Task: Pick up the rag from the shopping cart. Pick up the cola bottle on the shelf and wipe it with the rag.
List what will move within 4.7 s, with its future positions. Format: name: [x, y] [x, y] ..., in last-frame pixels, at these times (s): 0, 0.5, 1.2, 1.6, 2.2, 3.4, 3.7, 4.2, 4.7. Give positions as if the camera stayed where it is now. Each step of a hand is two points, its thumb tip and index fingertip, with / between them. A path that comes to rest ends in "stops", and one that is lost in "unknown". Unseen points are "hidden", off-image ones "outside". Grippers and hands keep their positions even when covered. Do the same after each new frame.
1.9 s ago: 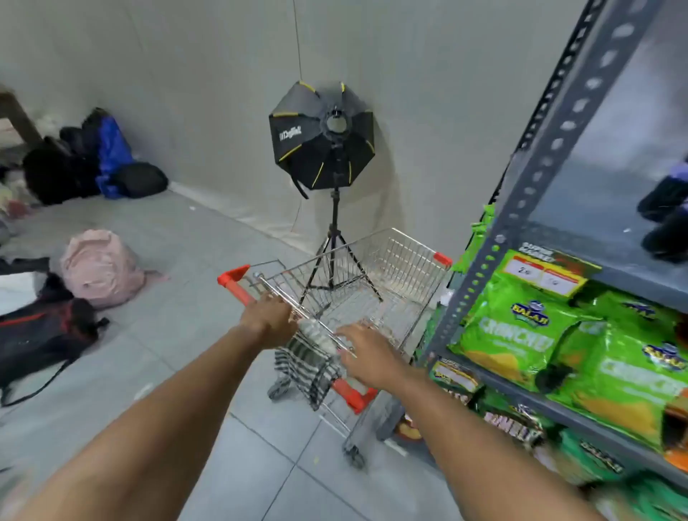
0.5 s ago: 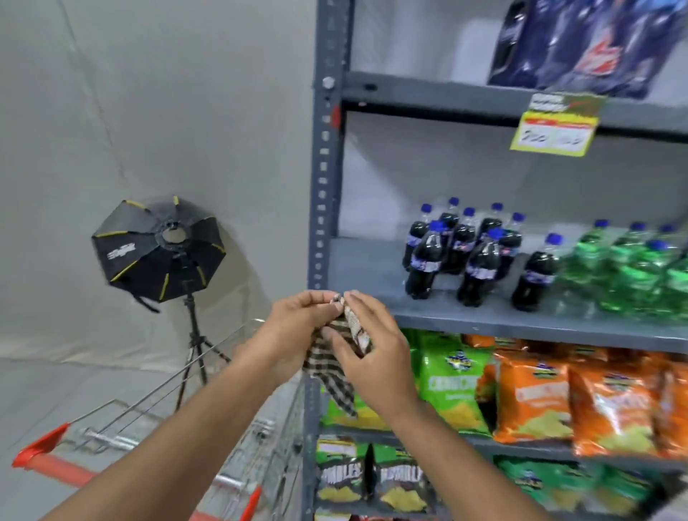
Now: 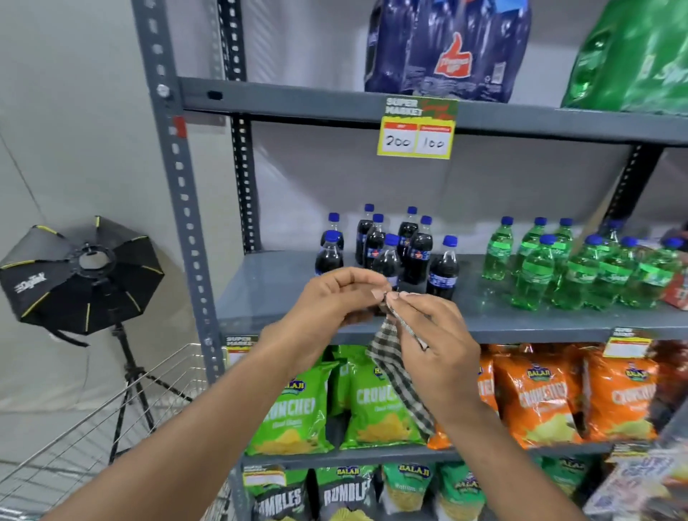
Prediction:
black and white checkered rag: [398, 365] [490, 358] [488, 365] [493, 338] [457, 283] [462, 295] [455, 363] [471, 317] [459, 290]
small cola bottle with blue cap: [388, 269] [388, 269] [388, 279] [412, 265] [422, 282] [424, 284] [406, 275] [417, 275] [424, 284]
left hand: [379, 296]/[385, 285] [400, 238]/[388, 224] [400, 245]/[407, 250] [423, 206]/[435, 216] [436, 206]/[456, 226] [437, 213]/[457, 229] [398, 205]/[433, 218] [412, 202]/[444, 218] [426, 214]/[456, 229]
right hand: [404, 316]/[398, 294] [474, 322]/[470, 302] [473, 337]/[469, 314] [489, 306]/[487, 277] [471, 264]/[434, 257] [459, 259]/[435, 243] [452, 326]/[428, 322] [466, 285]/[439, 270] [456, 265]/[431, 256]

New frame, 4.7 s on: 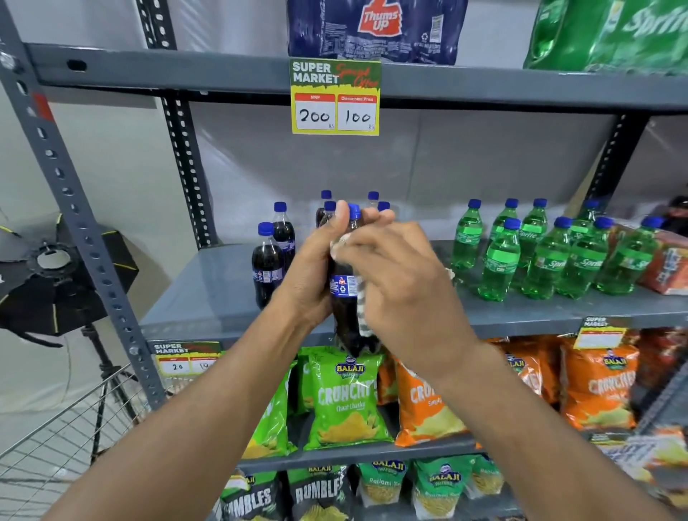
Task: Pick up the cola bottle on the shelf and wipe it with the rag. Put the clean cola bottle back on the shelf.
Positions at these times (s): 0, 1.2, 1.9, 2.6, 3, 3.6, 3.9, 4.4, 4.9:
black and white checkered rag: [363, 295] [443, 350] [379, 406] [384, 386] [400, 381] [464, 339] [465, 375] [452, 378] [465, 377]
small cola bottle with blue cap: [350, 284] [370, 298] [343, 307] [358, 286] [363, 283] [358, 281] [344, 274] [341, 273] [357, 263]
left hand: [345, 203]/[380, 218] [379, 237]/[392, 240] [333, 225]/[362, 242] [345, 213]/[372, 231] [347, 210]/[373, 228] [357, 225]/[377, 243] [341, 228]/[359, 234] [336, 233]/[356, 235] [405, 203]/[400, 178]
right hand: [374, 263]/[346, 252] [366, 368]/[353, 379] [387, 353]/[360, 347] [392, 348]/[363, 336] [417, 341]/[385, 327] [478, 301]/[453, 277] [476, 338]/[449, 314] [460, 343]/[436, 323] [472, 341]/[452, 319]

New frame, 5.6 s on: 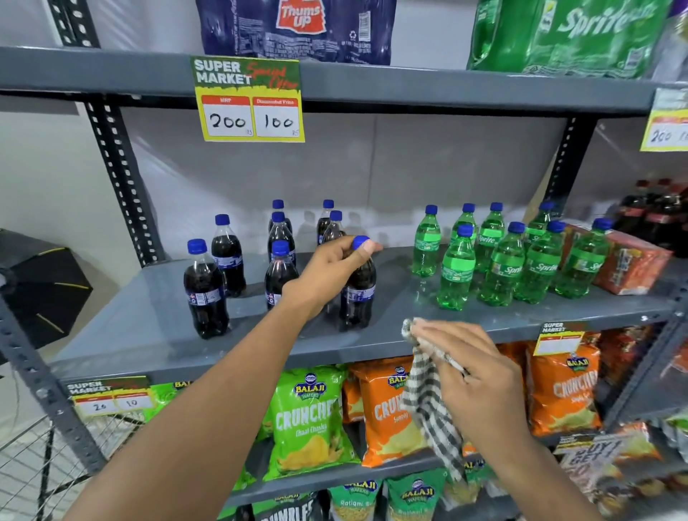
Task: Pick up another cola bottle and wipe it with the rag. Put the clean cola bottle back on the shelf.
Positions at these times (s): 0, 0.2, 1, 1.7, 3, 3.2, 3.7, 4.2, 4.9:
black and white checkered rag: [430, 397] [432, 333] [404, 385] [369, 360] [370, 376] [385, 335] [398, 319] [388, 319] [409, 410]
small cola bottle with blue cap: [359, 285] [375, 294] [377, 298] [346, 311] [336, 293] [347, 282] [364, 286] [369, 298] [348, 254]
left hand: [368, 241]/[378, 244] [374, 231]/[392, 241] [375, 222]/[399, 239] [358, 225]/[378, 242] [325, 210]/[356, 225] [332, 194]/[366, 212] [359, 198]/[385, 220] [366, 218]/[395, 233] [349, 191]/[372, 206]
right hand: [439, 359]/[416, 328] [439, 295]/[427, 262] [391, 343]/[367, 333] [364, 279]/[351, 283] [387, 327]/[363, 311] [399, 303]/[380, 276] [407, 278]/[394, 248] [402, 285]/[380, 262] [420, 368]/[391, 353]

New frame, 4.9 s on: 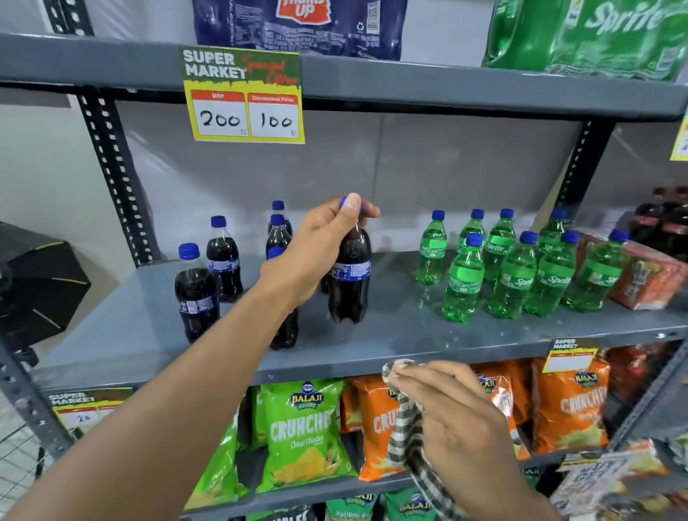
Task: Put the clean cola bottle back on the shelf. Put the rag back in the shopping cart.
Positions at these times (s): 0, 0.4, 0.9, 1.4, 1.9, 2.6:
black and white checkered rag: [412, 440] [444, 436] [456, 436] [457, 382] [359, 424] outside
small cola bottle with blue cap: [349, 265] [351, 289] [351, 293] [358, 289] [358, 289] hidden
left hand: [352, 197]/[376, 214] [357, 239]/[374, 247] [352, 247]/[369, 243] [437, 284]/[426, 265] [347, 384]/[350, 352] outside
right hand: [425, 393]/[393, 376] [463, 404]/[431, 362] [479, 399]/[444, 369] [459, 345]/[448, 313] [371, 366]/[357, 340] outside

